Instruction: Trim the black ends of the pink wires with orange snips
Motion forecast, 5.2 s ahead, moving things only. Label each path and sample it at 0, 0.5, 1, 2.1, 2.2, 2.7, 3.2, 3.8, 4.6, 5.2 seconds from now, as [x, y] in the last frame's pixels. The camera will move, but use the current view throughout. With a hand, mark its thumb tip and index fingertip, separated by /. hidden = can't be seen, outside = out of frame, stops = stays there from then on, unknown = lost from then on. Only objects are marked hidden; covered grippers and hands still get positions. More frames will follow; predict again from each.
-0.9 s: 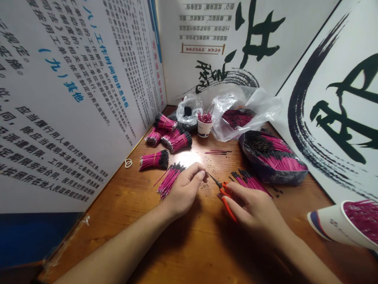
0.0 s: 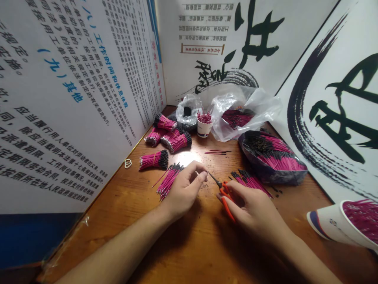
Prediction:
orange-handled snips: [223, 192] [223, 192] [223, 192] [240, 180] [240, 179] [237, 181] [234, 184] [230, 187] [230, 193] [229, 195]
pink wire with black tip: hidden hidden hidden hidden hidden hidden [224, 180] [221, 186] [203, 170] [208, 172]
left hand: [207, 173]/[207, 177] [207, 173]/[207, 178] [206, 172]/[207, 177] [185, 163]/[181, 169] [195, 171]/[192, 177] [206, 190]/[202, 197] [211, 189]/[211, 194] [219, 178]/[222, 189] [204, 170]/[206, 174] [212, 176]/[213, 175]
right hand: [223, 198]/[226, 202] [223, 197]/[228, 204] [223, 195]/[227, 201] [243, 184]/[248, 187] [243, 185]/[247, 187] [240, 186]/[243, 188] [228, 192]/[230, 190] [217, 198]/[225, 194] [226, 196]/[227, 197] [227, 199]/[230, 199]

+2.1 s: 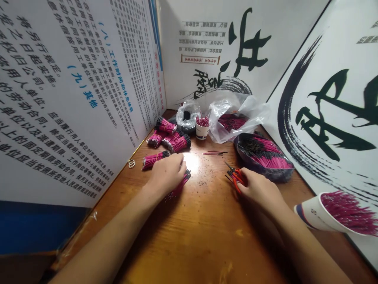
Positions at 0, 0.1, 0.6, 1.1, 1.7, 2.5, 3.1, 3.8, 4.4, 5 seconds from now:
orange-handled snips: [236, 177] [236, 177] [233, 178] [230, 180] [226, 182] [226, 188] stops
pink wire with black tip: hidden hidden hidden [221, 177] [218, 181] [202, 167] [207, 170] stops
left hand: [186, 162]/[182, 167] [195, 169]/[192, 175] [205, 185]/[202, 192] [210, 184]/[209, 189] [216, 174]/[219, 184] [204, 167]/[205, 171] [210, 173]/[212, 172] stops
right hand: [238, 181]/[243, 184] [238, 182]/[242, 184] [236, 183]/[239, 185] [224, 187]/[226, 185] [215, 192]/[222, 188] [223, 191]/[223, 192] [224, 193]/[226, 194] stops

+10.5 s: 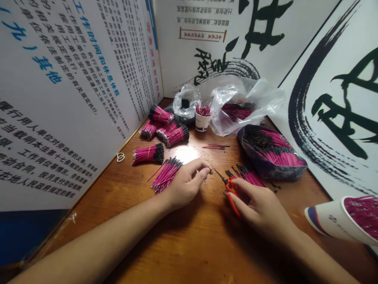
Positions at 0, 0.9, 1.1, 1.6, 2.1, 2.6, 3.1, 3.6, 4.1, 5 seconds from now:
orange-handled snips: [229, 188] [243, 175] [242, 177] [243, 174] [235, 184] [237, 181] [228, 203] [228, 195] [227, 193] [228, 191]
pink wire with black tip: hidden hidden hidden hidden hidden hidden [220, 196] [203, 176] [206, 171] [207, 170]
left hand: [210, 170]/[211, 177] [178, 161]/[174, 163] [184, 161]/[181, 162] [196, 173]/[194, 176] [200, 183]/[199, 186] [201, 188]/[198, 191] [220, 197]/[217, 205] [206, 181]/[204, 186] [211, 176]/[210, 178] [210, 173]/[211, 175]
right hand: [229, 194]/[228, 192] [246, 182]/[249, 182] [246, 183]/[247, 181] [245, 180]/[247, 179] [240, 189]/[241, 190] [238, 188]/[247, 194] [231, 208]/[229, 208] [228, 199]/[226, 196] [227, 198]/[226, 195] [228, 196]/[226, 193]

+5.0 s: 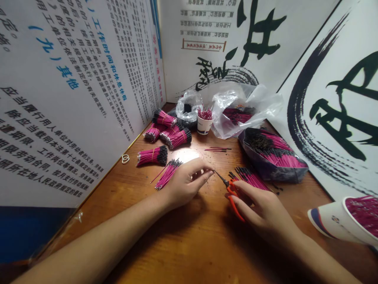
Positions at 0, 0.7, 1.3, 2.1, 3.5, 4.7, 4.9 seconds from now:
right hand: [231, 196]/[229, 193] [232, 197]/[229, 194] [231, 198]/[229, 195] [230, 198]/[230, 197] [231, 197]/[233, 203] [231, 197]/[232, 202] [231, 197]/[230, 198]

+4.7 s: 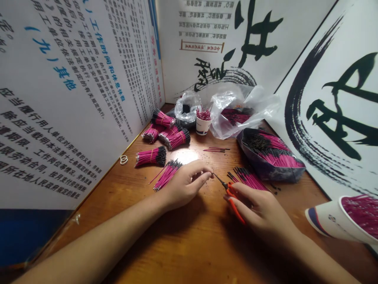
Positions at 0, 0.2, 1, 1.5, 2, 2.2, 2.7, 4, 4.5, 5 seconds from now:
orange-handled snips: [230, 192] [230, 192] [229, 192] [230, 193] [239, 184] [243, 178] [238, 186] [231, 194] stops
pink wire with black tip: [210, 172] [210, 172] [210, 172] [209, 171] [206, 168] [191, 159] hidden hidden hidden hidden
pink wire with black tip: hidden hidden hidden hidden hidden hidden [232, 179] [209, 172] stops
left hand: [211, 174]/[213, 180] [211, 174]/[213, 181] [211, 173]/[213, 181] [210, 173]/[213, 180] [206, 169]/[207, 177] [192, 159]/[191, 164] [206, 169]/[203, 172] [213, 174]/[213, 176] stops
right hand: [229, 198]/[231, 202] [229, 197]/[229, 199] [229, 197]/[232, 203] [229, 200]/[228, 199] [236, 189]/[238, 192] [244, 183]/[249, 185] [237, 191]/[236, 191] [231, 198]/[228, 197] [230, 199]/[228, 195] [231, 199]/[230, 200]

